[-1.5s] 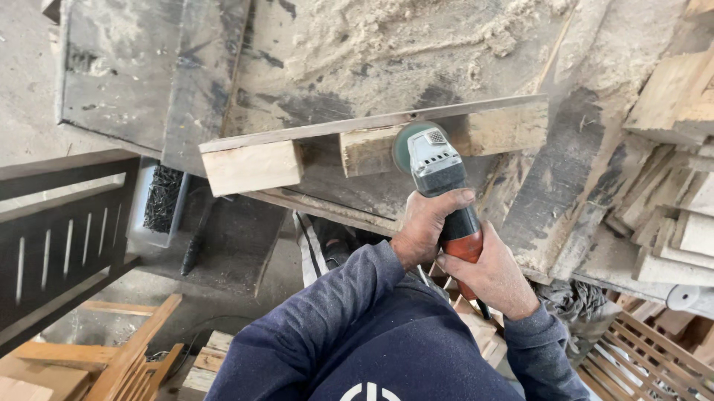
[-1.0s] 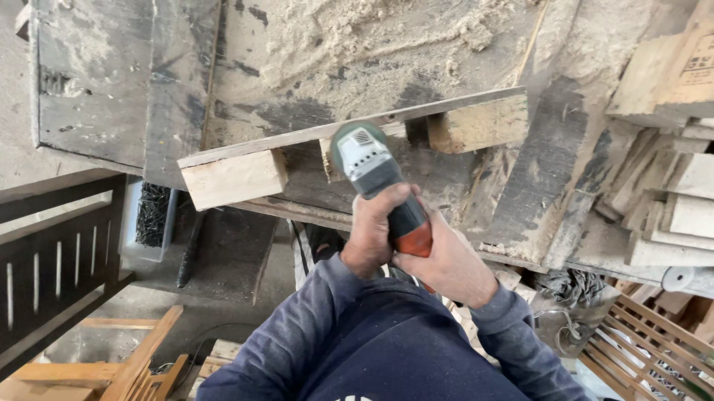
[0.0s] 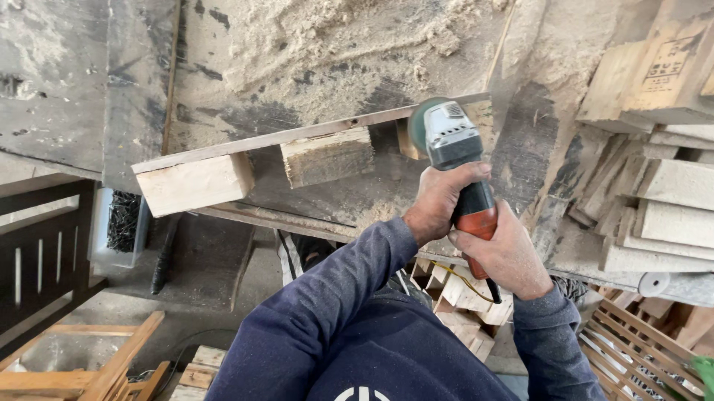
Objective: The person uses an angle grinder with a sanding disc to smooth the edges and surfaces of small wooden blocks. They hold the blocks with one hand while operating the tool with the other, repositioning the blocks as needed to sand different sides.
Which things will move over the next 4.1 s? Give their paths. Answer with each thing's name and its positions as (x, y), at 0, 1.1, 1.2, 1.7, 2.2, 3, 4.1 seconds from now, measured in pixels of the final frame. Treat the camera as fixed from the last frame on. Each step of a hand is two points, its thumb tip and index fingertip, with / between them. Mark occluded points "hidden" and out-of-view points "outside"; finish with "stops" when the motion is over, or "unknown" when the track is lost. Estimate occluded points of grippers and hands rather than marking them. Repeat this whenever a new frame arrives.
angle grinder with sanding disc: (459, 159) (350, 233) (344, 238) (382, 230) (425, 215) (342, 221) (344, 212)
left hand: (482, 168)/(483, 169) (370, 242)/(370, 229) (360, 245)/(362, 231) (404, 238)/(401, 224) (449, 226)/(440, 213) (361, 229)/(366, 224) (362, 220)/(362, 211)
right hand: (454, 237)/(476, 218) (372, 305)/(383, 258) (365, 305)/(376, 255) (404, 295)/(415, 248) (438, 280)/(451, 248) (364, 296)/(379, 248) (361, 290)/(378, 247)

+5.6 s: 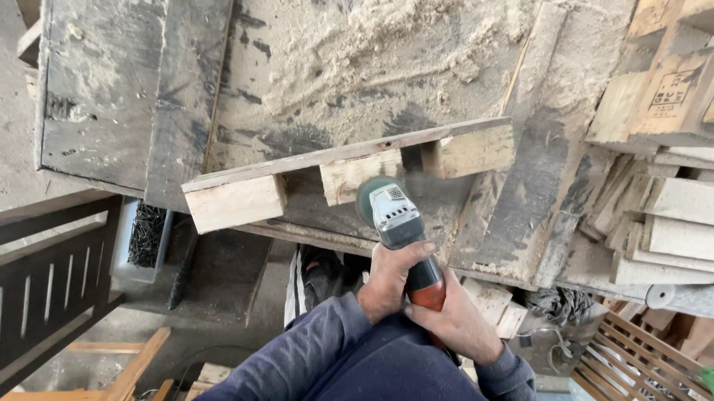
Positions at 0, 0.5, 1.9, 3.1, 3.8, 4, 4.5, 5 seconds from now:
angle grinder with sanding disc: (404, 236) (416, 209) (383, 226) (445, 221) (420, 203) (421, 225) (420, 208) (415, 184)
left hand: (427, 232)/(423, 224) (436, 220)/(434, 220) (403, 233)/(407, 225) (469, 231)/(468, 228) (442, 215)/(440, 213) (443, 232)/(437, 224) (446, 218)/(440, 212) (434, 195)/(432, 194)
right hand: (408, 297)/(425, 263) (416, 284)/(435, 260) (402, 296)/(419, 255) (447, 289)/(466, 262) (426, 281)/(440, 254) (421, 293)/(436, 262) (423, 284)/(438, 256) (419, 262)/(430, 235)

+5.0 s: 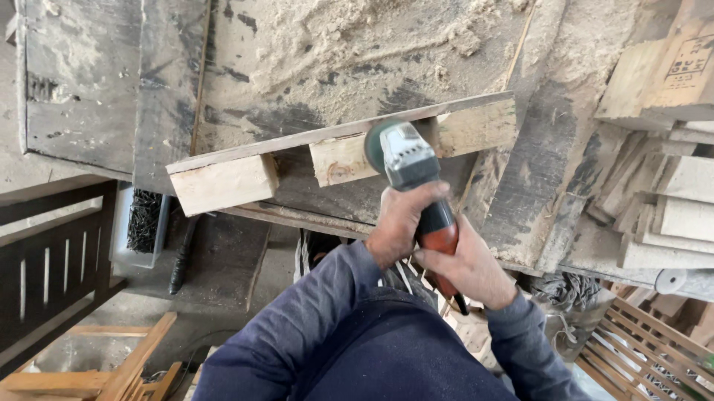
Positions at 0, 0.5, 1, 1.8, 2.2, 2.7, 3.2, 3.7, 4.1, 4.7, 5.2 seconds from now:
angle grinder with sanding disc: (418, 179) (365, 188) (371, 213) (386, 218) (376, 219) (450, 201) (431, 198) (423, 208) (411, 211) (383, 204) (429, 197)
left hand: (438, 191)/(436, 189) (388, 197)/(391, 194) (395, 209)/(393, 201) (409, 224)/(409, 215) (398, 224)/(400, 217) (475, 214)/(472, 208) (452, 212)/(452, 206) (446, 217)/(445, 208) (436, 226)/(438, 217) (404, 213)/(409, 206) (452, 211)/(448, 201)
right hand: (423, 259)/(435, 231) (389, 269)/(400, 231) (389, 283)/(394, 239) (407, 292)/(414, 249) (400, 292)/(406, 244) (452, 273)/(470, 249) (435, 272)/(456, 237) (434, 275)/(457, 242) (426, 281)/(444, 240) (403, 275)/(421, 235) (433, 271)/(456, 241)

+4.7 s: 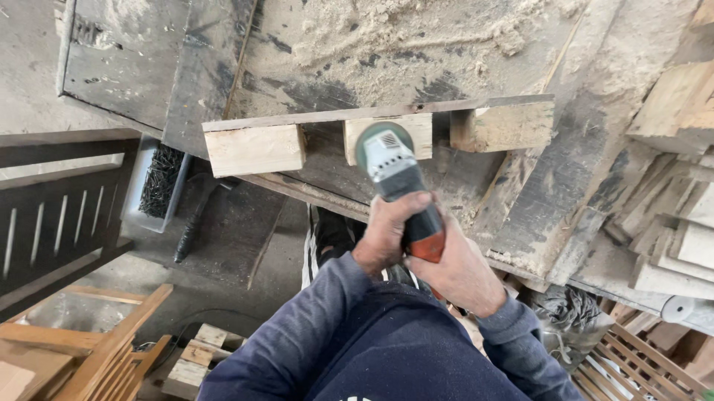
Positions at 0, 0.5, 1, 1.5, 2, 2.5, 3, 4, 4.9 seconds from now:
angle grinder with sanding disc: (402, 188) (448, 188) (386, 199) (437, 207) (431, 205) (433, 192) (485, 167) (522, 143) (541, 150)
left hand: (424, 198)/(428, 194) (472, 202)/(467, 194) (406, 209)/(410, 202) (461, 218)/(453, 208) (455, 212)/(452, 207) (457, 204)/(453, 201) (503, 182)/(500, 182) (554, 150)/(547, 154) (572, 158)/(564, 161)
right hand: (413, 262)/(435, 226) (443, 263)/(468, 237) (396, 272)/(417, 234) (432, 276)/(452, 251) (440, 273)/(450, 235) (436, 266)/(446, 232) (454, 235)/(476, 217) (517, 212)/(536, 192) (528, 214)/(547, 200)

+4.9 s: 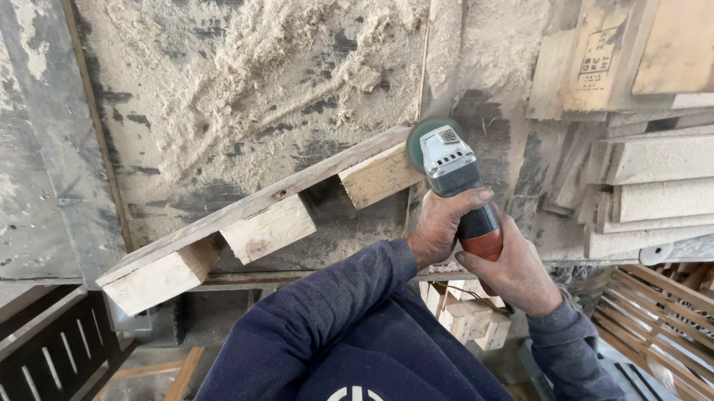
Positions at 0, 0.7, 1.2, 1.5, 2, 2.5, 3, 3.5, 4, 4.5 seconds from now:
angle grinder with sanding disc: (459, 185) (429, 211) (401, 225) (405, 246) (408, 233) (432, 218) (468, 203) (434, 227) (418, 243) (456, 232)
left hand: (484, 195)/(484, 191) (454, 224)/(457, 216) (422, 233)/(426, 228) (428, 250)/(429, 243) (431, 252)/(432, 242) (457, 231)/(459, 224) (494, 217)/(494, 212) (459, 243)/(454, 230) (441, 254)/(442, 244) (479, 249)/(476, 236)
right hand: (462, 258)/(484, 229) (444, 284)/(462, 253) (424, 297)/(438, 261) (423, 316)/(436, 272) (426, 308)/(442, 265) (447, 288)/(467, 245) (475, 274)/(496, 244) (443, 302)/(460, 262) (432, 309)/(448, 267) (454, 301)/(478, 266)

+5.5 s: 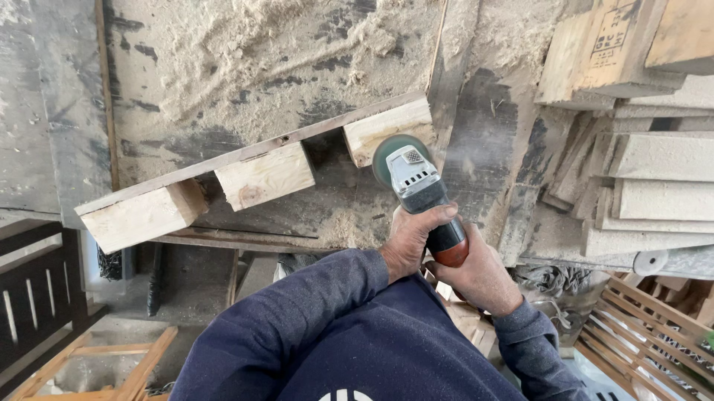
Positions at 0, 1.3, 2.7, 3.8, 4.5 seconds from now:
angle grinder with sanding disc: (426, 200) (470, 196) (440, 190) (442, 194) (467, 181)
left hand: (450, 211)/(449, 206) (497, 211)/(490, 201) (462, 202)/(462, 196) (464, 207)/(460, 193) (489, 196)/(487, 194)
right hand: (431, 268)/(453, 234) (461, 267)/(483, 244) (437, 259)/(465, 234) (436, 258)/(467, 231) (451, 250)/(477, 229)

